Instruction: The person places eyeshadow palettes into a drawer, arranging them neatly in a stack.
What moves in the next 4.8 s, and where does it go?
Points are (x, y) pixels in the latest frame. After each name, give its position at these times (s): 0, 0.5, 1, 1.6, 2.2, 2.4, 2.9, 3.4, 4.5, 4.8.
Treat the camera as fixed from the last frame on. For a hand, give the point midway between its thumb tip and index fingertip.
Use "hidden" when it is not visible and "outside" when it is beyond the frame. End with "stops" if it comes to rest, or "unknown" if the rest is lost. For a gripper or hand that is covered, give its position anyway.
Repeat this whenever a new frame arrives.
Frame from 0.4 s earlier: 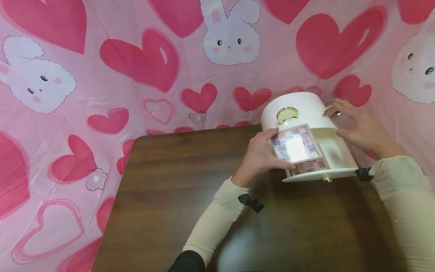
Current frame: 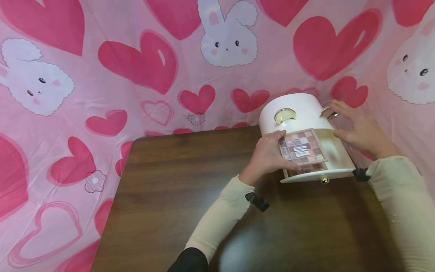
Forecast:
square eyeshadow palette: (302, 149) (307, 151) (314, 152) (311, 156) (309, 157) (308, 156) (308, 156) (308, 156) (308, 156) (304, 149)
white organizer drawer with gold knob: (317, 162) (317, 162) (317, 162) (317, 162) (317, 162) (317, 162) (317, 162) (317, 162) (316, 161) (313, 154)
left hand: (296, 150) (303, 152) (310, 157) (310, 159) (310, 160) (313, 162) (326, 167) (344, 185) (337, 190) (332, 176)

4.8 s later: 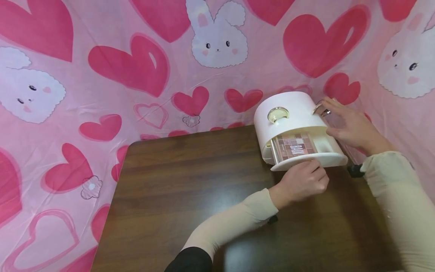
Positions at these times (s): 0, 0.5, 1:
square eyeshadow palette: (296, 147) (291, 138) hidden
white organizer drawer with gold knob: (306, 152) (300, 143) (296, 137)
left hand: (325, 174) (318, 158) (312, 144)

